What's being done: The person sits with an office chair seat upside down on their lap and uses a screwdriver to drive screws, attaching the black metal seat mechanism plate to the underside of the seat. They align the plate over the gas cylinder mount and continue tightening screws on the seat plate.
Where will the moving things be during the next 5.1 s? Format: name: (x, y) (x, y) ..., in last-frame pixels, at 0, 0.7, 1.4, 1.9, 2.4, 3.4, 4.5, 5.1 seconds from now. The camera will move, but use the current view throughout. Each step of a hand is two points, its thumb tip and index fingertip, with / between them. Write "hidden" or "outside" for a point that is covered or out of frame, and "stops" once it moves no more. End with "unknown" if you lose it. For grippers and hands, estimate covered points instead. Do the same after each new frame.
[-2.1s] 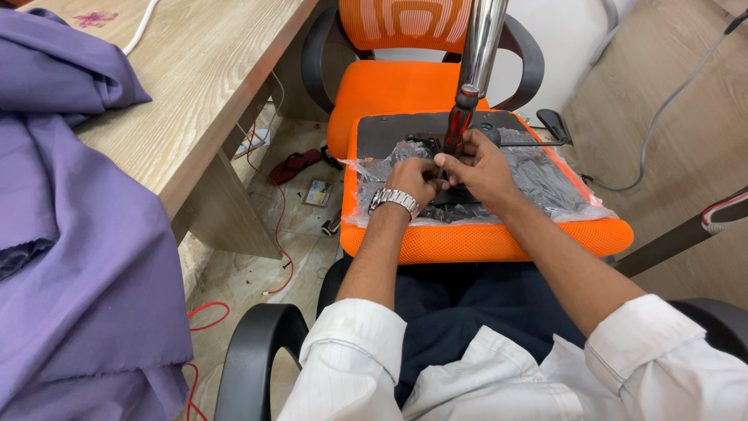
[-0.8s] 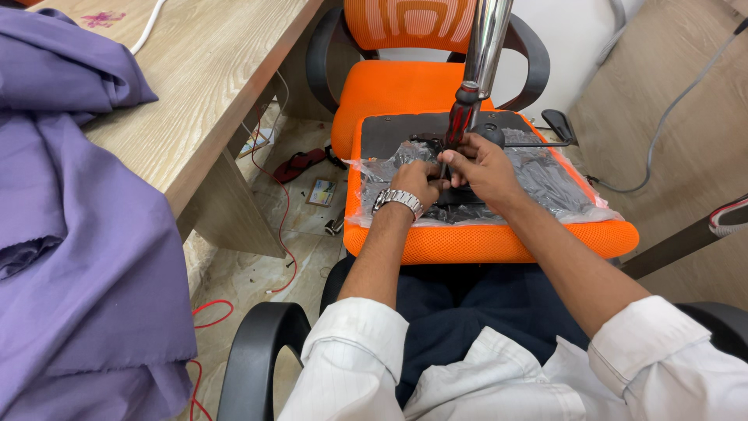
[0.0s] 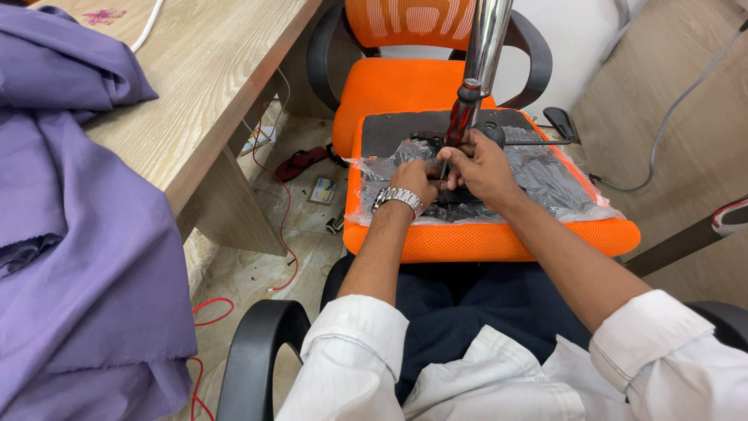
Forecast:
red and black screwdriver: (458, 126) (458, 124) (512, 140) (570, 141) (571, 135) (530, 123) (498, 147) (463, 134)
orange chair seat with mechanism and chrome base: (484, 187) (485, 185) (479, 185) (478, 180) (472, 180) (460, 184) (444, 190) (462, 201)
left hand: (446, 186)/(443, 182) (440, 184)/(441, 177) (443, 189)/(446, 179) (510, 156)/(475, 107) (478, 160)/(468, 123) (442, 136)/(432, 140) (424, 156)/(435, 151) (427, 162)/(427, 165)
right hand: (447, 152)/(447, 146) (441, 150)/(444, 141) (486, 158)/(488, 151) (546, 148)/(547, 145) (547, 142)/(542, 143) (517, 134)/(522, 145) (498, 160)/(500, 164) (472, 150)/(454, 143)

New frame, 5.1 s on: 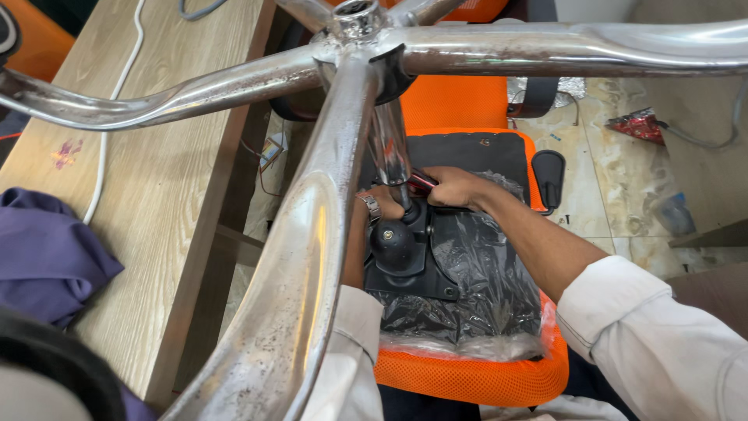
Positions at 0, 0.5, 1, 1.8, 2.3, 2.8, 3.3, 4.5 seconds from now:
red and black screwdriver: (423, 181) (417, 188) (413, 181) (405, 170) (403, 171) (405, 171) (466, 152) (472, 212)
orange chair seat with mechanism and chrome base: (435, 257) (433, 264) (438, 270) (408, 263) (398, 264) (394, 263) (385, 281) (380, 288)
left hand: (390, 215)/(396, 208) (373, 243)/(374, 233) (359, 287)/(353, 273) (391, 321)/(373, 298) (380, 312)/(379, 287) (398, 309)/(345, 243) (382, 322)/(341, 260) (340, 302)/(342, 275)
right hand: (434, 203)/(416, 190) (436, 206)/(411, 199) (404, 191)/(423, 204) (402, 184)/(401, 191) (396, 181)/(392, 185) (393, 187)/(391, 181) (452, 138)/(453, 150) (468, 222)/(473, 224)

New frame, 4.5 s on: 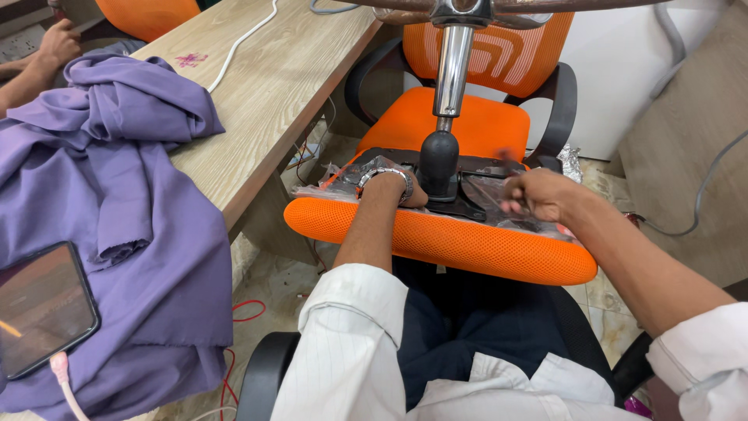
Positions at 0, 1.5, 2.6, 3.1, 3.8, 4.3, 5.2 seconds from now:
red and black screwdriver: (515, 178) (488, 170) (484, 150) (493, 142) (560, 147) (579, 165) (513, 200)
orange chair seat with mechanism and chrome base: (444, 205) (450, 215) (433, 200) (439, 189) (484, 188) (499, 196) (479, 207)
left hand: (415, 203)/(412, 195) (465, 188)/(441, 166) (448, 163)/(434, 143) (451, 155)/(440, 136) (506, 151)/(485, 119) (512, 168)/(499, 123) (513, 176)/(506, 167)
right hand: (510, 186)/(514, 188) (481, 183)/(492, 194) (476, 167)/(480, 172) (485, 162)/(495, 167) (545, 168)/(556, 178) (560, 182)/(568, 189) (504, 211)/(500, 207)

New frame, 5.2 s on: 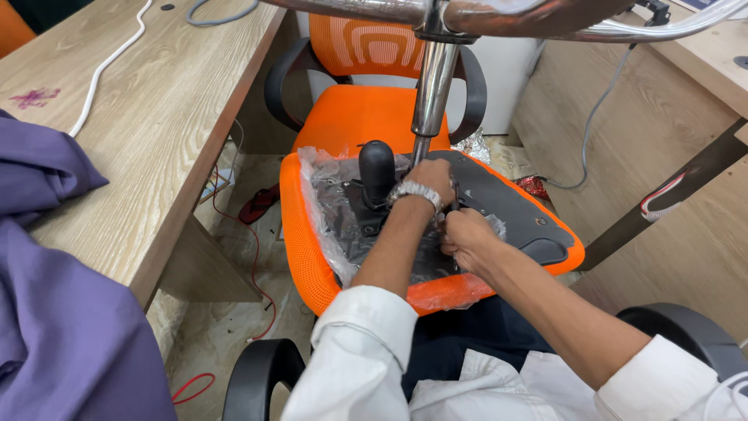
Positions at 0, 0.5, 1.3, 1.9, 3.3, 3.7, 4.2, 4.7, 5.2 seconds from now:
red and black screwdriver: (453, 210) (458, 186) (465, 174) (442, 181) (542, 177) (571, 181) (582, 193) (578, 202) (574, 211)
orange chair seat with mechanism and chrome base: (421, 222) (419, 223) (432, 214) (403, 232) (492, 227) (517, 223) (526, 228) (526, 239) (520, 244)
left hand: (447, 184)/(439, 175) (442, 191)/(431, 182) (462, 207)/(422, 191) (404, 221)/(396, 212) (482, 221)/(478, 216) (504, 220)/(497, 218) (429, 152)/(432, 150) (358, 160)/(353, 147) (363, 160)/(362, 153)
right hand: (447, 223)/(442, 220) (471, 200)/(468, 197) (468, 203)/(482, 190) (450, 198)/(453, 186) (530, 200)/(539, 199) (556, 201)/(571, 187) (565, 211)/(585, 199) (560, 220)/(571, 224) (558, 223)/(571, 228)

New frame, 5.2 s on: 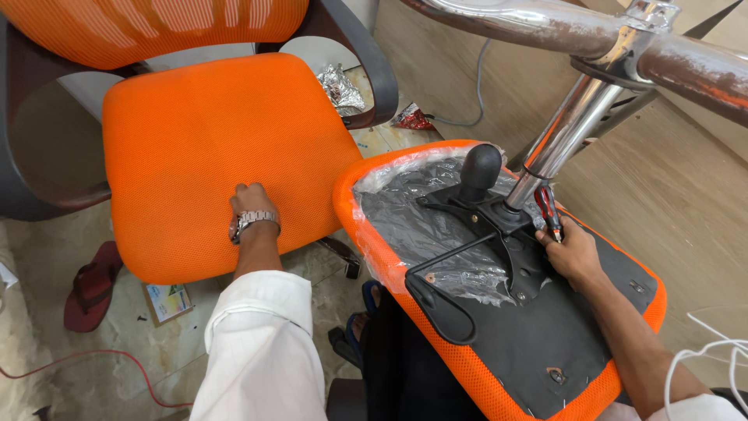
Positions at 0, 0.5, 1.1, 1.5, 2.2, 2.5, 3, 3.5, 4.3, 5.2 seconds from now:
red and black screwdriver: (549, 215) (534, 190) (471, 191) (473, 198) (464, 210) (474, 210) (488, 222) (485, 226) (494, 214) (490, 223)
orange chair seat with mechanism and chrome base: (503, 263) (507, 253) (480, 274) (480, 275) (471, 282) (472, 289) (495, 311) (499, 316) (489, 285) (498, 300)
left hand: (271, 210)/(264, 199) (464, 170)/(445, 162) (458, 259)/(415, 251) (447, 266)/(406, 258) (427, 267)/(396, 261) (438, 273)/(404, 267) (457, 293)/(415, 288) (462, 301)/(418, 295) (449, 262)/(412, 255) (451, 283)/(411, 282)
right hand: (539, 233)/(551, 234) (539, 220)/(540, 212) (488, 221)/(488, 212) (481, 229)/(482, 223) (480, 234)/(479, 224) (486, 238)/(485, 225) (504, 252)/(502, 241) (499, 252)/(498, 237) (506, 236)/(506, 230) (509, 250)/(500, 234)

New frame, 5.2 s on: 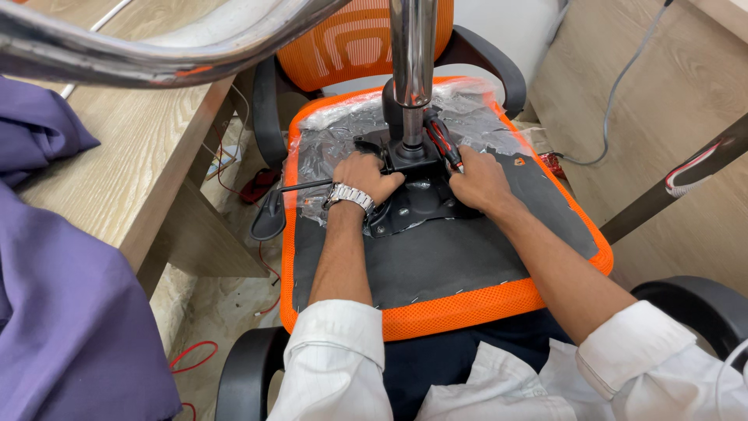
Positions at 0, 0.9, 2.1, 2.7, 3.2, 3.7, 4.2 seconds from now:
red and black screwdriver: (445, 146) (451, 149) (442, 149) (442, 153) (444, 147) (419, 151) (472, 139)
left hand: (400, 179)/(378, 176) (409, 176)/(384, 172) (392, 186)/(385, 190) (393, 188)/(385, 194) (384, 182)/(381, 183) (358, 192)/(367, 177) (434, 181)/(432, 168)
right hand: (455, 171)/(457, 162) (459, 171)/(461, 165) (445, 168)/(452, 161) (438, 184)/(454, 171) (440, 171)/(460, 166) (420, 144)/(417, 175) (461, 129)/(462, 145)

